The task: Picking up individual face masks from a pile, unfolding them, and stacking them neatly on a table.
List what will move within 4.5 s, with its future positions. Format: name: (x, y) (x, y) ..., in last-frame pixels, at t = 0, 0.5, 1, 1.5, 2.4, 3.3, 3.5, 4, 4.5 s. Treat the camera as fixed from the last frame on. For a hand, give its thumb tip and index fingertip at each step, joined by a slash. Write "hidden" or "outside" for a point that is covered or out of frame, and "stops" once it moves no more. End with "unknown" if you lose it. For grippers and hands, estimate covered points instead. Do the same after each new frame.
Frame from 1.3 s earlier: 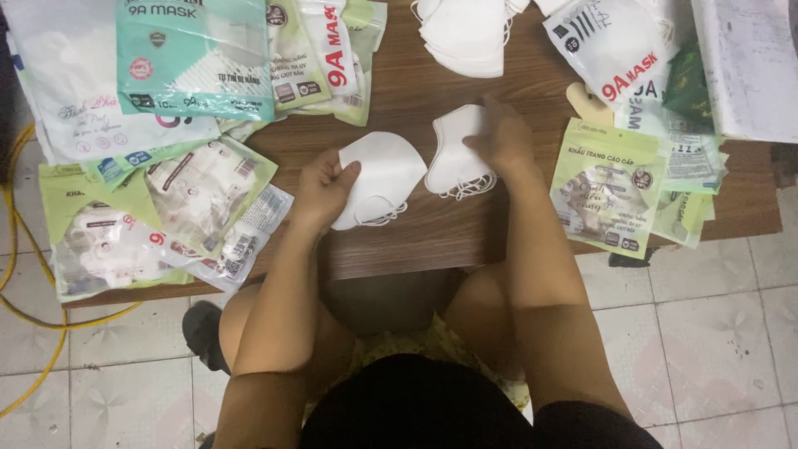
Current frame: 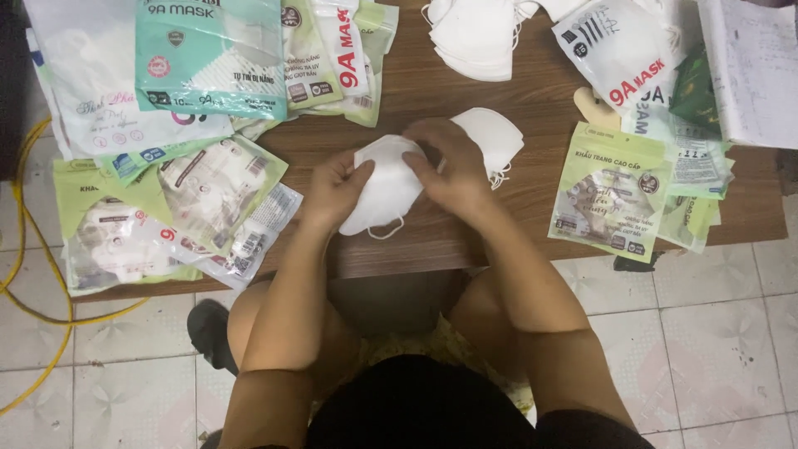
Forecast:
stack of white face masks: (380, 187) (386, 178) (381, 180) (377, 177) (369, 167) (382, 186) (386, 187) (371, 171) (372, 173)
white face mask: (489, 137) (489, 137) (489, 137) (463, 148) (435, 167) (390, 176) (393, 179) hidden hidden
white face mask: hidden hidden hidden hidden hidden (469, 138) (469, 138) (445, 156) (444, 155)
left hand: (369, 160)/(371, 157) (366, 156)/(371, 155) (360, 161)/(367, 159) (356, 155)/(357, 147) (349, 154)/(346, 144) (377, 155)/(359, 126) (375, 167)/(386, 154) (352, 162)/(364, 146) (356, 162)/(366, 148)
right hand: (406, 152)/(406, 132) (426, 276)/(403, 279) (454, 302)/(411, 338) (460, 154)/(479, 113) (449, 139)/(457, 132) (398, 164)/(409, 148) (401, 163)/(410, 151) (453, 154)/(469, 114) (449, 151)/(473, 107)

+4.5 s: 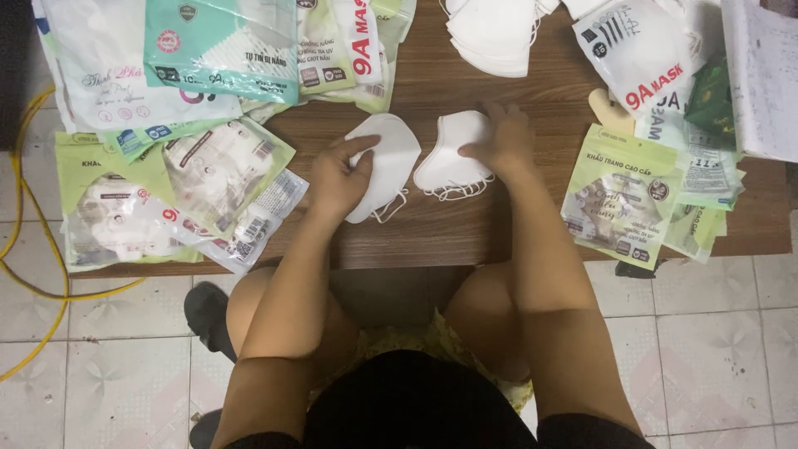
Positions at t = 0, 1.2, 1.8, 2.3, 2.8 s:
stack of white face masks: (382, 165) (378, 163) (392, 175) (392, 177) (382, 171)
white face mask: (455, 151) (432, 175) (398, 173) hidden hidden
left hand: (366, 153)/(377, 139) (379, 144)/(377, 142) (379, 149)/(383, 151) (382, 150)/(386, 153) (367, 144)/(372, 145)
right hand: (460, 147)/(487, 104) (441, 143)/(442, 135) (460, 129)/(457, 121) (459, 146)/(478, 113) (460, 138)/(468, 118)

